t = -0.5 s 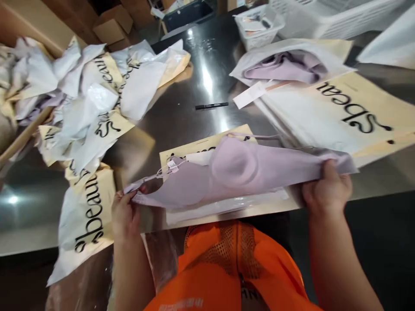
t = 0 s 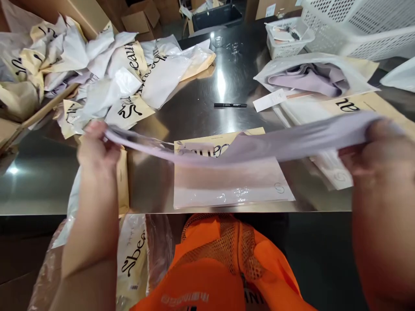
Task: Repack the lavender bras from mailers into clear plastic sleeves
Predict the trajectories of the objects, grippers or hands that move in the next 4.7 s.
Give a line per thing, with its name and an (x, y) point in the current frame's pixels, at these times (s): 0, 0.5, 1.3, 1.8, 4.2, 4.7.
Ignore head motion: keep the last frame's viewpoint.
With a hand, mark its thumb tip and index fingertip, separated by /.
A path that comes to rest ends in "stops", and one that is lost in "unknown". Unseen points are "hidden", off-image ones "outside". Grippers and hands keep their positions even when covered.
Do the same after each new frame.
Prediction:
lavender bra: (237, 151) (244, 124) (240, 173) (215, 171) (250, 201) (261, 219)
cream and clear Sbeauty bag: (230, 180) (230, 180) (230, 180) (230, 180) (231, 156) (233, 164)
left hand: (108, 128)/(103, 125) (89, 144)/(73, 138) (255, 205)/(263, 180) (200, 227)/(208, 216) (224, 176)/(219, 189) (241, 206)/(236, 215)
right hand: (378, 118)/(358, 118) outside (413, 199)/(380, 177) (233, 179)/(226, 159) (264, 193)/(270, 203) (262, 158)/(256, 164)

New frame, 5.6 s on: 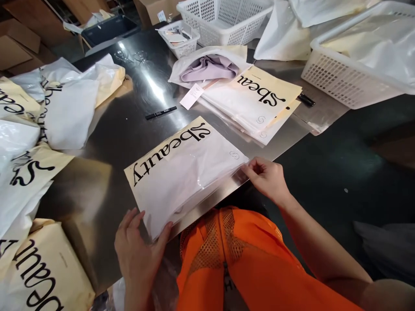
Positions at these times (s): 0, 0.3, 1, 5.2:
cream and clear Sbeauty bag: (186, 173) (187, 172) (193, 177) outside
left hand: (167, 221)/(145, 214) (186, 237)/(181, 255) (248, 200)/(247, 217) (94, 230)/(54, 229)
right hand: (245, 166)/(250, 173) (244, 156)/(245, 167) (240, 201)/(241, 208) unknown

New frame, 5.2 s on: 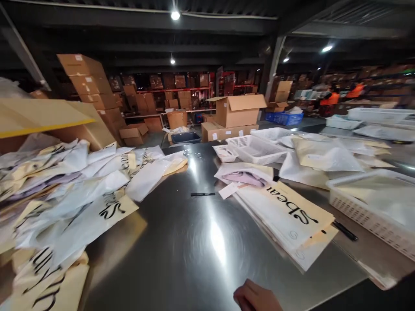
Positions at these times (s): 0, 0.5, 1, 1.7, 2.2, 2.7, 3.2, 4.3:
cream and clear Sbeauty bag: (94, 223) (93, 220) (152, 201) (194, 249) (194, 250) (203, 252) (218, 261) (197, 252)
lavender bra: hidden hidden hidden hidden hidden hidden (218, 255) (253, 218)
left hand: (117, 290)/(102, 266) (118, 224)/(114, 209) (103, 187)/(115, 184) (168, 295)/(164, 307) (224, 274)/(228, 303) outside (187, 238)/(179, 248) (190, 303)/(207, 273)

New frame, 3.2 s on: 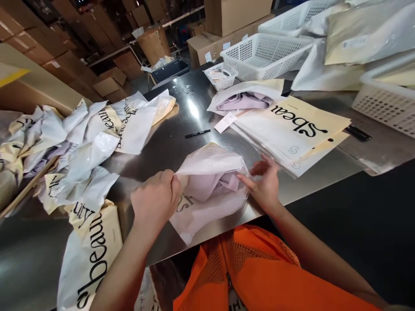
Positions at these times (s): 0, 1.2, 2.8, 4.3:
cream and clear Sbeauty bag: (209, 190) (196, 184) (180, 166) (180, 166)
lavender bra: (214, 183) (248, 145) (202, 184) (203, 174)
left hand: (174, 179)/(171, 187) (196, 215)/(208, 196) (123, 304)/(117, 300) (129, 196)/(117, 184)
right hand: (236, 177)/(246, 162) (250, 165)/(245, 163) (207, 188)/(200, 188) (236, 156)/(239, 143)

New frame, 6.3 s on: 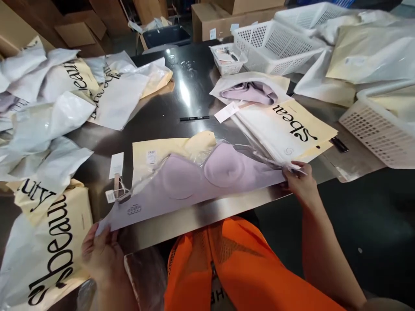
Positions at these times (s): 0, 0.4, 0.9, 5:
cream and clear Sbeauty bag: (172, 151) (172, 151) (172, 151) (193, 163)
lavender bra: (200, 179) (202, 178) (211, 172) (232, 163)
left hand: (112, 225)/(100, 226) (109, 226)/(93, 230) (168, 192)/(171, 176) (196, 196)/(199, 205)
right hand: (281, 170)/(291, 164) (294, 178)/(317, 177) (316, 165)/(333, 153) (192, 153)/(184, 162)

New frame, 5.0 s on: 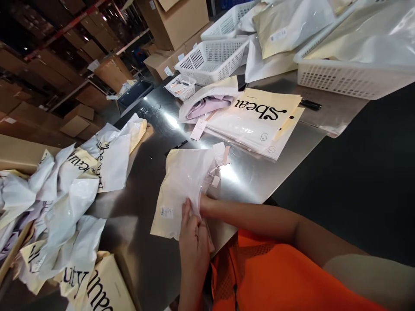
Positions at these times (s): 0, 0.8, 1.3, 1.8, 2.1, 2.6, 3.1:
cream and clear Sbeauty bag: (187, 190) (184, 197) (189, 199) (194, 206) (193, 204) (184, 212) (179, 192)
lavender bra: (213, 177) (201, 196) hidden hidden hidden hidden hidden
left hand: (196, 222)/(203, 230) (188, 223)/(194, 230) (206, 252)/(208, 250) (139, 221)/(144, 226) (147, 218)/(150, 223) (175, 271)/(191, 283) (162, 247)/(173, 256)
right hand: (173, 187)/(171, 197) (199, 174)/(201, 180) (215, 189)/(213, 184) (182, 145)/(190, 150) (175, 158)/(180, 157) (211, 173)/(228, 173) (211, 141)/(214, 156)

